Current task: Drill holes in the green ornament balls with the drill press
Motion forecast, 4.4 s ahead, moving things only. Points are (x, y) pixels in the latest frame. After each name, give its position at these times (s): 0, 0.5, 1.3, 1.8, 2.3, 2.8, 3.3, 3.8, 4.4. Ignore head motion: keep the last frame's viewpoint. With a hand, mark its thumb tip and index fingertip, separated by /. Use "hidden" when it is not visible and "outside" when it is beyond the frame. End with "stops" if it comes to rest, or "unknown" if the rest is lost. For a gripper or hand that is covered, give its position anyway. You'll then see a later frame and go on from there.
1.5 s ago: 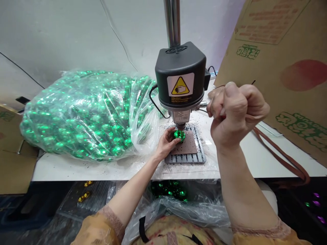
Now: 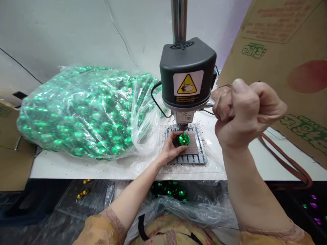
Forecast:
green faceted ornament ball: (184, 140) (184, 140) (184, 140) (184, 139) (184, 184) (179, 195) hidden hidden hidden
drill press feed lever: (216, 105) (214, 112) (213, 114) (213, 115) (214, 103) (213, 104) (214, 102) stops
left hand: (189, 146)/(182, 134) (189, 147)/(182, 134) (189, 147)/(182, 134) (189, 147)/(181, 135) (187, 194)/(186, 180) (173, 190)/(178, 193) (141, 122)/(146, 122) (148, 120)/(151, 116) (163, 128)/(169, 126)
right hand: (236, 81)/(237, 115) (231, 104)/(235, 128) (223, 117)/(234, 137) (225, 117)/(232, 139) (237, 70)/(232, 106) (239, 73)/(238, 108) (240, 75)/(231, 109) (238, 77)/(230, 111) (240, 78)/(233, 111)

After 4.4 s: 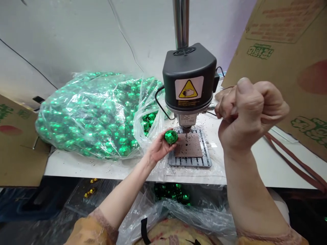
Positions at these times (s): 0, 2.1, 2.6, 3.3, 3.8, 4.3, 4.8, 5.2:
green faceted ornament ball: (171, 137) (193, 206) outside hidden hidden hidden hidden hidden
green faceted ornament ball: hidden hidden hidden hidden hidden (167, 139) (180, 140) (184, 140)
drill press feed lever: (219, 106) (220, 108) (221, 110) (222, 112) (219, 113) (218, 110) stops
left hand: (167, 130)/(173, 128) (192, 204)/(197, 195) outside (161, 148)/(164, 152) (149, 125)/(150, 120) (167, 132)/(171, 137) (182, 137)/(179, 133) (188, 140)/(183, 134)
right hand: (241, 82)/(235, 114) (249, 80)/(209, 99) unknown

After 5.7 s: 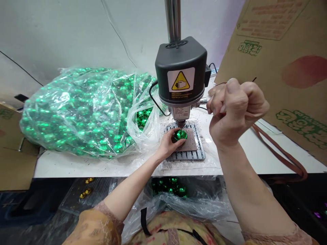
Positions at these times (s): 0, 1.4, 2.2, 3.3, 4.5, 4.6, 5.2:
green faceted ornament ball: hidden hidden hidden hidden (169, 135) (170, 134) (177, 134)
drill press feed lever: (211, 101) (208, 105) (208, 112) (206, 98) (207, 99) stops
left hand: (185, 139)/(181, 129) (187, 140)/(181, 130) (186, 141)/(181, 131) (147, 124)/(150, 119) (174, 138)/(169, 125) (175, 138)/(171, 126) (183, 139)/(179, 127)
right hand: (231, 82)/(229, 112) (221, 101)/(228, 123) (212, 120)/(223, 137) (229, 69)/(229, 102) stops

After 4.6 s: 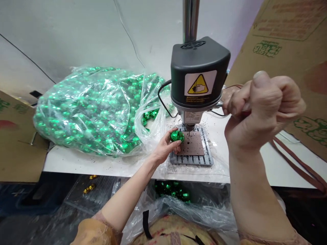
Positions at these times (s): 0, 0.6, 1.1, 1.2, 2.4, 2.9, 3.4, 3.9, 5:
green faceted ornament ball: (177, 137) (184, 137) (186, 139) (188, 140) (189, 140) (189, 140) (188, 140) (178, 190) hidden
drill press feed lever: (226, 103) (228, 105) (229, 100) (228, 99) (224, 111) (223, 114) (227, 100) stops
left hand: (183, 141)/(178, 128) (191, 143)/(186, 129) (192, 145)/(187, 133) (193, 145)/(189, 133) (195, 145)/(190, 133) (195, 145)/(190, 133) (192, 145)/(185, 133) (184, 199)/(186, 188) (164, 121)/(164, 117)
right hand: (256, 76)/(250, 110) (256, 74)/(249, 109) (252, 45)/(252, 88) (253, 33)/(253, 83) (242, 108)/(245, 132) (232, 120)/(244, 140) (247, 73)/(247, 105) (249, 59)/(251, 96) (254, 57)/(251, 95)

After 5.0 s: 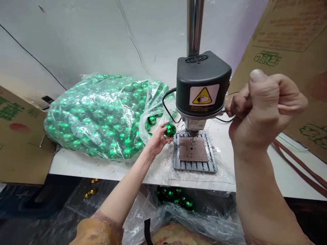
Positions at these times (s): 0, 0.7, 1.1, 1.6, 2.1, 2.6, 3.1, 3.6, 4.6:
green faceted ornament ball: (170, 130) (188, 141) (190, 143) (192, 145) (192, 145) (193, 145) (192, 145) (192, 145) hidden
drill press feed lever: (229, 108) (232, 110) (232, 110) (232, 110) (231, 118) (229, 120) (228, 122) (232, 111) (228, 109)
left hand: (168, 126)/(168, 122) (192, 144)/(186, 136) (195, 148)/(189, 138) (197, 151)/(190, 139) (197, 151)/(190, 139) (197, 152)/(191, 139) (197, 151)/(190, 140) (197, 150)/(190, 139) (158, 122)/(160, 115)
right hand: (254, 72)/(253, 105) (255, 71)/(253, 105) (256, 73)/(253, 105) (257, 73)/(255, 107) (252, 106)/(250, 134) (244, 122)/(249, 144) (236, 128)/(248, 148) (249, 87)/(250, 117) (253, 78)/(253, 112)

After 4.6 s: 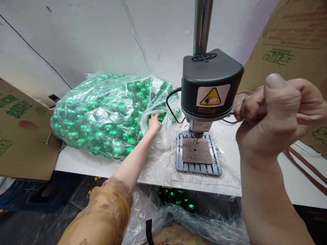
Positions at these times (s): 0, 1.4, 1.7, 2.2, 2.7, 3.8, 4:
green faceted ornament ball: (160, 118) (199, 144) (199, 145) (202, 147) stops
drill press feed lever: (238, 111) (243, 114) (243, 114) (243, 114) (240, 119) (238, 124) (243, 110)
left hand: (161, 121)/(163, 115) (195, 147)/(191, 138) (197, 149)/(192, 138) (201, 152)/(196, 139) (202, 152)/(194, 140) stops
right hand: (269, 78)/(266, 114) (274, 78)/(266, 114) (274, 79)/(268, 114) (270, 79)/(270, 115) (265, 108)/(263, 138) (252, 126)/(255, 149) (260, 77)/(265, 113)

